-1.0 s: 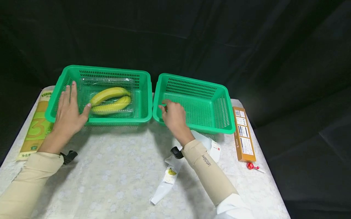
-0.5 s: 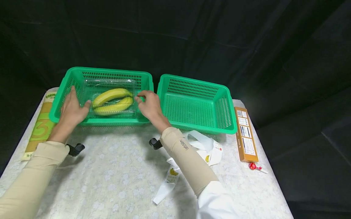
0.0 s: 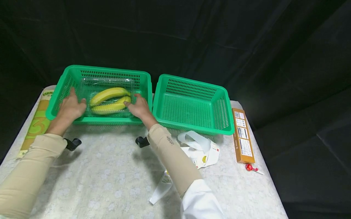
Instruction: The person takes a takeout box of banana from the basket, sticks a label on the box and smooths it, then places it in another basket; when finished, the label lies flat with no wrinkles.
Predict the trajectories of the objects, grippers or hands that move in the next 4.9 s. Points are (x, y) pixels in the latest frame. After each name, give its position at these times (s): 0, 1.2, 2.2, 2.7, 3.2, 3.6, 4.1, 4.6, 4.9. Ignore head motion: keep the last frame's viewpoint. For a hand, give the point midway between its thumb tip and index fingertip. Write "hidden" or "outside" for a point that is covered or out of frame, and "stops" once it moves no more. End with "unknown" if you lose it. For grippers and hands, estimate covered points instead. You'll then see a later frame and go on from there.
clear plastic box of bananas: (108, 98) (107, 99) (106, 97) (106, 91) (106, 90) (110, 93) (118, 104) (117, 117) (119, 125)
left hand: (89, 91) (92, 94) (88, 91) (88, 88) (86, 88) (88, 92) (96, 101) (92, 109) (93, 116)
right hand: (139, 98) (138, 100) (137, 98) (140, 96) (141, 98) (147, 103) (155, 118) (155, 133) (158, 138)

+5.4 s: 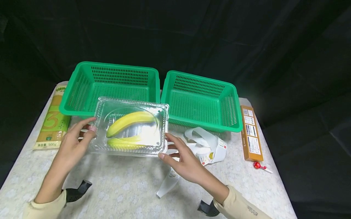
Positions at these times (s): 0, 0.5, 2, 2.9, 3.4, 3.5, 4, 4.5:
clear plastic box of bananas: (129, 127) (135, 141) (139, 145) (138, 141) (139, 141) stops
left hand: (106, 122) (111, 133) (121, 139) (121, 135) stops
right hand: (169, 141) (173, 148) (171, 154) (170, 150) (170, 149) (170, 149) (171, 148) (179, 148)

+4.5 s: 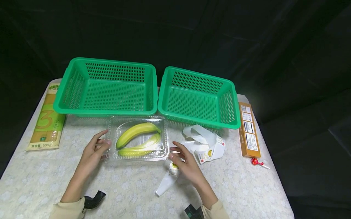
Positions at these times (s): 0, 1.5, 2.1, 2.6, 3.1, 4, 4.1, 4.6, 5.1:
right hand: (178, 146) (178, 157) (178, 157) (179, 162) (180, 162) (181, 163) (180, 164) (179, 169) (180, 170)

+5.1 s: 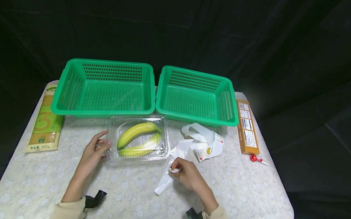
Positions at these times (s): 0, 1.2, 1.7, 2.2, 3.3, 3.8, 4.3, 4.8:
white banana label sticker: (173, 171) (163, 172) (155, 163) (148, 159) (143, 150) (140, 144) (141, 139) (140, 134)
left hand: (119, 134) (110, 132) (137, 148) (150, 159) (148, 153) (145, 150) (146, 142) (148, 136)
right hand: (179, 169) (169, 170) (162, 159) (156, 153) (150, 140) (145, 136) (144, 132) (144, 126)

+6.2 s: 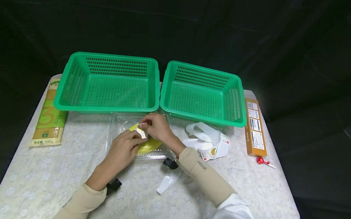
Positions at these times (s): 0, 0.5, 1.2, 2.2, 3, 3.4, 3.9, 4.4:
left hand: (151, 139) (149, 140) (149, 129) unknown
right hand: (148, 124) (149, 121) (150, 123) (152, 136) (152, 148) (152, 149) (157, 146) (176, 133)

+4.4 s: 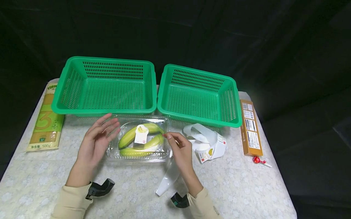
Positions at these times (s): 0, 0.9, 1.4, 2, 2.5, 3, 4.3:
white banana label sticker: (141, 134) (141, 134) (141, 134) (142, 135) (140, 138) (142, 140) (145, 141)
left hand: (119, 118) (124, 123) (124, 124) (124, 125) (124, 127) (124, 129) (125, 133)
right hand: (173, 134) (174, 130) (173, 129) (175, 130) (173, 134) (174, 136) (179, 139)

